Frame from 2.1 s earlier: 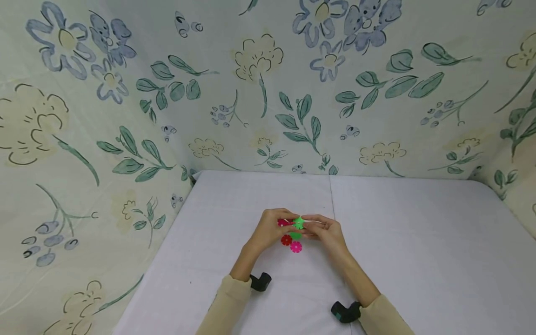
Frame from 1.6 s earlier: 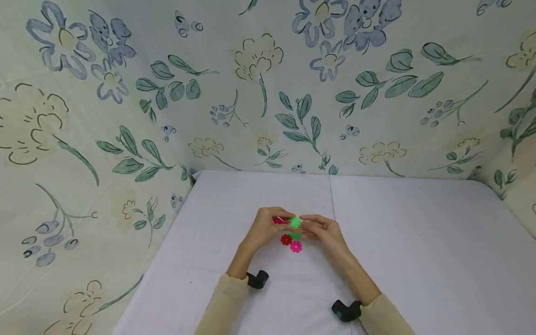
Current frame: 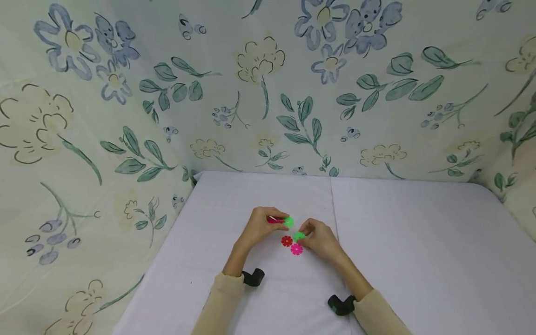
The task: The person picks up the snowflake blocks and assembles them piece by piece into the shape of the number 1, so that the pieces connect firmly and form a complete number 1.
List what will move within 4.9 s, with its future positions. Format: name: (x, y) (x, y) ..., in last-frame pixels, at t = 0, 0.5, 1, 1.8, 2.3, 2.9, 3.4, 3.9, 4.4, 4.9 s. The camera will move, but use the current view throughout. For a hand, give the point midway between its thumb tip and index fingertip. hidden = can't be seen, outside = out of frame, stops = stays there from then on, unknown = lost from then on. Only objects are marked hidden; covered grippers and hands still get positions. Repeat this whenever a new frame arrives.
green snowflake block: (299, 236) (308, 228) (302, 227) stops
left hand: (294, 224) (295, 225) (298, 228) stops
right hand: (304, 238) (313, 229) (310, 226) stops

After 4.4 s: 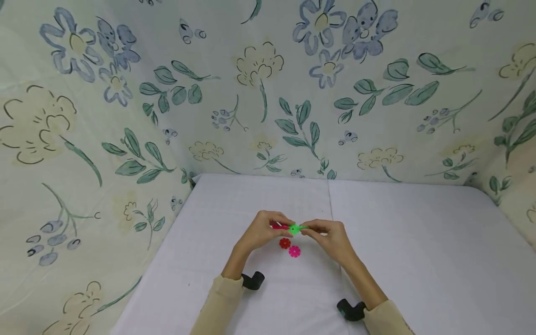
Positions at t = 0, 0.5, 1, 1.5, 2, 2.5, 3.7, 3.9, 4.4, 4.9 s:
green snowflake block: (302, 228) (300, 229) (301, 227) (301, 227) (302, 226) (302, 225) (297, 235) (294, 233) (290, 234) (286, 230)
right hand: (306, 230) (305, 230) (307, 229) (307, 230) (308, 228) (307, 227) (306, 230) (306, 233) (304, 244) (301, 248)

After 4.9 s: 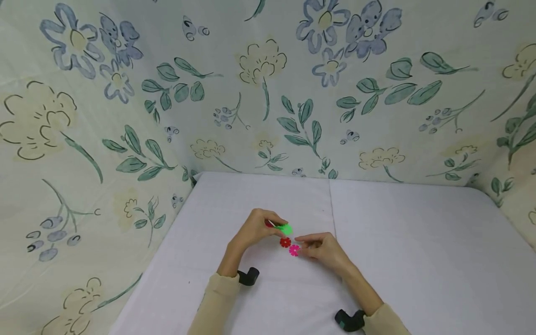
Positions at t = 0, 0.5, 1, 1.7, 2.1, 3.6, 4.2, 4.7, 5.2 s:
pink snowflake block: (295, 250) (295, 249) (298, 250) (296, 228) stops
right hand: (302, 247) (300, 250) (302, 252) (301, 229) (299, 228) (299, 229) (302, 226) stops

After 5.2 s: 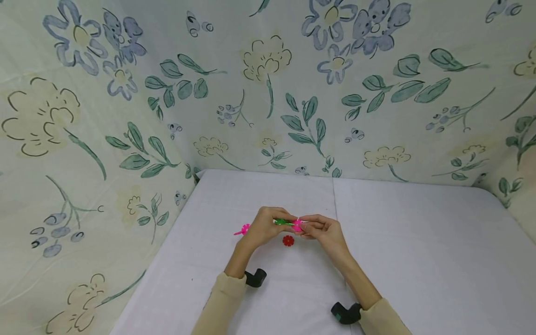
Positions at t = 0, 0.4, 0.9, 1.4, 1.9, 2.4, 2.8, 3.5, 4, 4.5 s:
snowflake block chain: (277, 221) (268, 220) (264, 218) (264, 217) (263, 218) (267, 219) (272, 222) (274, 224) (281, 237) (285, 249)
green snowflake block: (289, 223) (279, 220) (274, 220) (274, 219) (273, 220) (278, 221) (283, 225) (285, 228) (292, 233) (302, 232)
pink snowflake block: (297, 226) (288, 222) (283, 220) (282, 221) (282, 222) (287, 223) (291, 227) (293, 230) (300, 230) (308, 228)
red snowflake block: (288, 241) (288, 241) (288, 241) (288, 242) (289, 242) (300, 234) (302, 228) (300, 232) (307, 228) (314, 222)
left hand: (300, 226) (292, 222) (286, 221) (285, 222) (284, 222) (289, 225) (294, 228) (296, 231) (301, 232) (303, 239)
right hand: (306, 223) (305, 225) (295, 239) (292, 244) (293, 244) (305, 234) (309, 227) (306, 232) (311, 229) (319, 222)

